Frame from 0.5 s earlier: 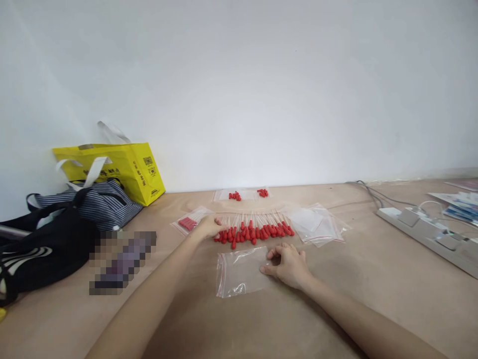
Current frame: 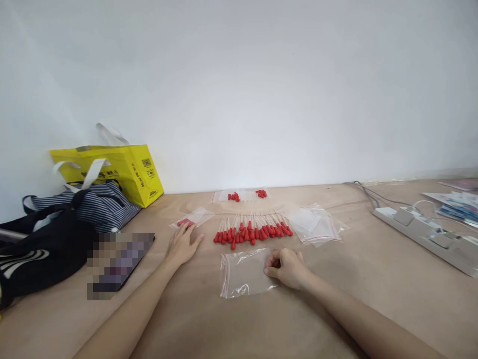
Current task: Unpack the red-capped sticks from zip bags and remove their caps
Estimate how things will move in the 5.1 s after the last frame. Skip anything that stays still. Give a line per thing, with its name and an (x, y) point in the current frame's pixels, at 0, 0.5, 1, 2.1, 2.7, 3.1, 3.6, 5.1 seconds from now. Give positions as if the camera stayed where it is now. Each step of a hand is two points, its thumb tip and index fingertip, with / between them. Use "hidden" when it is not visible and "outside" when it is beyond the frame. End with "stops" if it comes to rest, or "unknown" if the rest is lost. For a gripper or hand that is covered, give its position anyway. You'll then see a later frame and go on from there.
clear zip bag: (247, 273) (250, 280) (312, 223) hidden hidden hidden hidden hidden
clear zip bag: (191, 219) (188, 229) (186, 256) (251, 272) (257, 272) (258, 275) (255, 269) (255, 279)
left hand: (201, 234)/(196, 225) (199, 241)/(194, 238) (189, 269)/(189, 256) (238, 264)/(233, 254) (246, 270)/(241, 263) (247, 270)/(243, 264) (244, 259)/(238, 266) (245, 279)/(242, 280)
right hand: (268, 272)/(269, 272) (268, 266)/(271, 265) (325, 217)/(335, 213) (262, 295)/(252, 262) (240, 257)/(250, 270) (242, 256)/(246, 269) (242, 259)/(247, 270) (264, 279)/(260, 267)

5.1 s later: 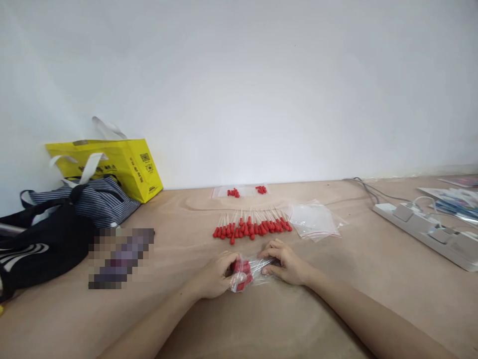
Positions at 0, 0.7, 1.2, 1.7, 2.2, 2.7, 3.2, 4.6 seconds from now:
bunch of red-capped sticks: (245, 265) (228, 266) (214, 274) (213, 244) (211, 225) (211, 228) stops
bunch of red-capped sticks: hidden (247, 276) (247, 276) (247, 276) (247, 276) (247, 276) (247, 276) (235, 273)
left hand: (243, 273)/(240, 274) (227, 277)/(230, 264) (210, 285)/(209, 285) unknown

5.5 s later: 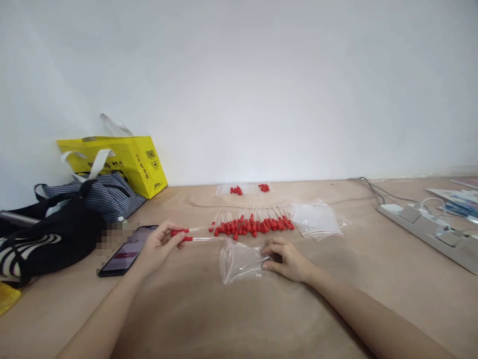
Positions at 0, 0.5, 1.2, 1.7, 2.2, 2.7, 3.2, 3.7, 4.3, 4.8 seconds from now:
clear zip bag: (244, 261) (243, 262) (243, 263) (246, 259) (252, 248) (306, 212) (302, 209) stops
bunch of red-capped sticks: (190, 235) (222, 214) hidden hidden hidden hidden hidden hidden hidden hidden
clear stick with red cap: hidden hidden hidden (251, 197) (251, 197) (251, 197) (251, 197) (253, 186) (228, 239) (240, 249)
left hand: (189, 234)/(185, 233) (222, 220)/(227, 219) (228, 228)/(227, 231) (230, 247)/(234, 250) (242, 267)/(238, 243) (226, 239)/(227, 229) (250, 202)/(251, 198) (252, 194)/(251, 189) (243, 245)/(238, 243) (237, 251)/(241, 248)
right hand: (263, 268)/(262, 258) (263, 268)/(261, 257) (263, 267)/(261, 257) (263, 265)/(264, 235) (272, 240)/(275, 245) (316, 210)/(320, 203) (315, 216)/(316, 214) (305, 217)/(303, 216) (247, 251)/(244, 241) (253, 250)/(249, 248)

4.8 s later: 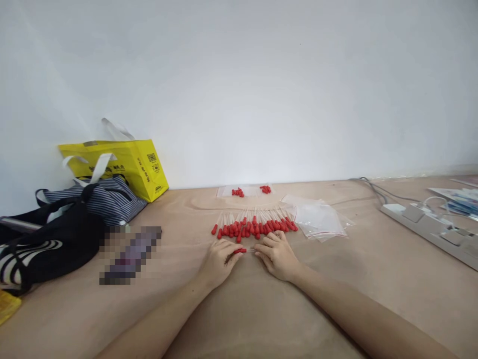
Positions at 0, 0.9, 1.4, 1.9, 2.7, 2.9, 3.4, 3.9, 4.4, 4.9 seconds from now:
red cap: hidden hidden hidden (238, 251) (202, 243) (212, 244) stops
clear stick with red cap: hidden hidden hidden hidden hidden (221, 228) (222, 225) (242, 242) (256, 253) (260, 254)
left hand: (241, 254)/(245, 250) (241, 256)/(246, 256) (239, 256)/(250, 250) (233, 253)/(244, 245) (216, 238)/(210, 241) (213, 235)/(210, 241) (238, 226)/(230, 228) (227, 246)/(228, 247) (251, 258)/(254, 247) (239, 253)/(243, 256)
right hand: (257, 252)/(253, 250) (255, 254)/(254, 258) (255, 254)/(255, 259) (259, 253)/(258, 256) (251, 258)/(248, 260) (248, 263)/(245, 262) (266, 248)/(262, 247) (264, 252)/(259, 235) (257, 254)/(252, 251) (263, 253)/(263, 256)

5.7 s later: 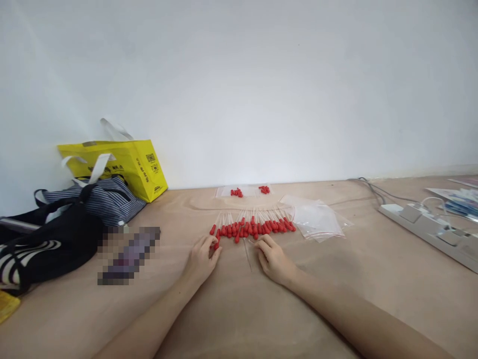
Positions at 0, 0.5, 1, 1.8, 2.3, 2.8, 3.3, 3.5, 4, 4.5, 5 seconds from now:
clear stick with red cap: (254, 245) (252, 250) (249, 255) stops
clear stick with red cap: (215, 225) (215, 225) (210, 220) (252, 254) (253, 260) (253, 260) (258, 250) (257, 242) (254, 249) (252, 254) (252, 254)
clear stick with red cap: hidden hidden hidden (217, 228) (217, 228) (217, 228) (217, 228) (217, 228) (217, 228) (215, 228) (236, 248)
left hand: (218, 247)/(218, 247) (207, 231)/(205, 231) (208, 225)/(206, 233) (247, 257)/(250, 251) (244, 260)/(247, 261) (243, 259)/(246, 262) (226, 253)/(232, 250) (222, 251)/(226, 244) (215, 233)/(212, 235) (216, 228)/(212, 240) (229, 251)/(229, 253)
right hand: (261, 250)/(253, 251) (249, 262)/(247, 258) (254, 255)/(252, 253) (255, 255)/(251, 252) (255, 259)/(253, 260) (256, 259)/(253, 261) (266, 253)/(258, 248) (268, 252)/(256, 243) (261, 252)/(254, 253) (258, 254)/(250, 251) (260, 251)/(252, 238)

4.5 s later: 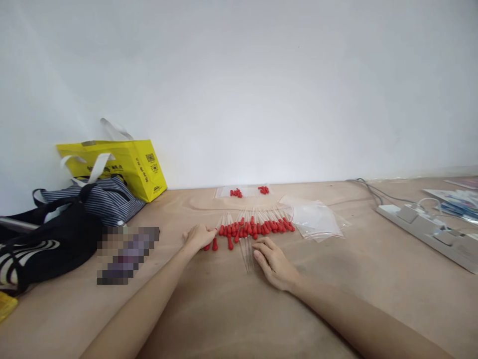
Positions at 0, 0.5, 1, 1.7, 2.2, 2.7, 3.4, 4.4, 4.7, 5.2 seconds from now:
clear stick with red cap: (215, 228) (236, 248) (251, 255) (252, 260) (260, 240) (258, 246) hidden hidden hidden hidden
red cap: hidden hidden hidden (246, 260) (223, 248) (235, 250) (233, 244) hidden hidden hidden
clear stick with red cap: hidden hidden hidden hidden (223, 224) (223, 224) (223, 226) (252, 255) (253, 258) (253, 263)
left hand: (216, 229)/(212, 241) (229, 251)/(229, 253) (247, 256)/(251, 250) (243, 257)/(247, 262) (221, 251)/(227, 245) (235, 249)/(238, 251) (224, 230)/(218, 234) (241, 257)/(242, 258) (247, 259)/(249, 258) (244, 261)/(243, 267)
right hand: (257, 254)/(250, 251) (260, 252)/(252, 238) (255, 254)/(250, 252) (256, 259)/(254, 260) (271, 250)/(260, 241) (263, 250)/(258, 254) (256, 253)/(253, 255) (255, 256)/(250, 252) (256, 257)/(252, 258) (255, 261)/(254, 262)

